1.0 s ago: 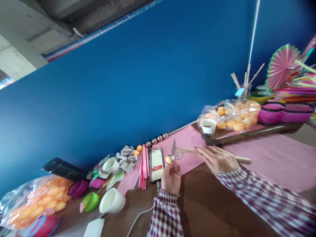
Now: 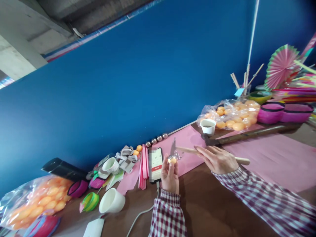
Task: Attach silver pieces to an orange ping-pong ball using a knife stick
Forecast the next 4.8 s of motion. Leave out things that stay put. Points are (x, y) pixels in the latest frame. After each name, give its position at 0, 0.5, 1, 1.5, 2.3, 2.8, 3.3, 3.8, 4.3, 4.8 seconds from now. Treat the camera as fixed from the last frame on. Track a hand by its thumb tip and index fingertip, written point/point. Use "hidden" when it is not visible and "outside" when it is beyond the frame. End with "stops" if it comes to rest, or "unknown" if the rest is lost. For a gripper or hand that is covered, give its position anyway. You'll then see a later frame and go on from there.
small hammer with light wooden handle: (207, 154) (206, 156) (207, 156) (218, 144) stops
right hand: (201, 154)/(195, 147) (200, 155)/(194, 148) (200, 155)/(194, 148) (208, 144)/(205, 139) (209, 149)/(204, 144) (185, 150)/(185, 150) unknown

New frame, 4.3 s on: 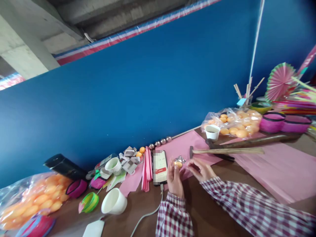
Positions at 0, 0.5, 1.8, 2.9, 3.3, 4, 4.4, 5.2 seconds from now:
left hand: (177, 165)/(172, 158) (180, 164)/(175, 158) (181, 166)/(177, 158) (182, 166)/(177, 157) (182, 166)/(177, 158) (183, 166)/(177, 158) (183, 166)/(178, 158) (184, 166)/(182, 160)
right hand: (189, 166)/(188, 168) (188, 163)/(187, 163) (187, 164)/(188, 166) (187, 165)/(188, 167) (187, 165)/(188, 167) (186, 166)/(184, 159) stops

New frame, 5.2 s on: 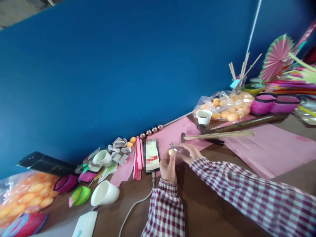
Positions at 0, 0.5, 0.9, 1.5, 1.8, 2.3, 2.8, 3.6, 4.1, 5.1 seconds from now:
small hammer with light wooden handle: (213, 136) (213, 136) (213, 136) (214, 135) (213, 135) (203, 148) (203, 146) stops
left hand: (173, 154)/(173, 147) (171, 153)/(172, 148) (174, 154)/(171, 148) (165, 152)/(164, 149) (165, 153)/(163, 149) (164, 152)/(164, 148) (163, 152)/(165, 152) (165, 153)/(162, 148) (163, 153)/(164, 151) (164, 154)/(165, 151)
right hand: (176, 155)/(174, 147) (178, 153)/(174, 146) (177, 154)/(174, 146) (205, 137)/(199, 134) (203, 136)/(197, 131) (198, 148)/(186, 143) (199, 147)/(187, 141) (198, 147)/(187, 141) (198, 146)/(187, 140) (197, 145)/(188, 138)

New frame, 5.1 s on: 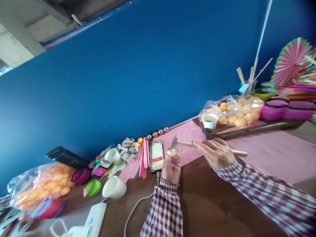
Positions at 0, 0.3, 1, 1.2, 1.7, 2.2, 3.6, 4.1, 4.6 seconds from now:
small hammer with light wooden handle: (206, 147) (207, 147) (207, 148) (207, 149) (206, 150) (206, 149) (215, 135) stops
left hand: (169, 155)/(170, 153) (170, 155)/(169, 151) (173, 154)/(167, 148) (174, 155)/(169, 149) (177, 155)/(169, 150) (176, 155)/(169, 150) stops
right hand: (201, 148)/(192, 141) (201, 148)/(192, 141) (201, 148)/(192, 142) (201, 148)/(192, 142) (200, 149)/(191, 142) (201, 150)/(190, 144) (206, 133)/(204, 134) unknown

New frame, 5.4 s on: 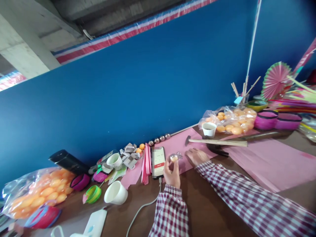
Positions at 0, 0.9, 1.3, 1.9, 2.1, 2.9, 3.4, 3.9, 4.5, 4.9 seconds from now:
right hand: (188, 155)/(187, 156) (187, 154)/(184, 154) (186, 154)/(183, 153) (187, 151)/(187, 153) (186, 152)/(187, 152) (183, 158)/(184, 159) (182, 159)/(183, 161) stops

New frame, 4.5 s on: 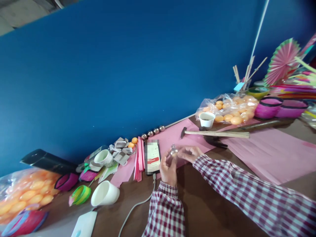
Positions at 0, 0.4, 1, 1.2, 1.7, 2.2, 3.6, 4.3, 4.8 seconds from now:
right hand: (177, 155)/(178, 156) (178, 155)/(178, 156) (178, 155)/(178, 156) (178, 155)/(179, 156) (178, 155)/(179, 156) (177, 155)/(179, 157) (177, 155)/(175, 151) (177, 157)/(174, 150) (182, 152)/(176, 146)

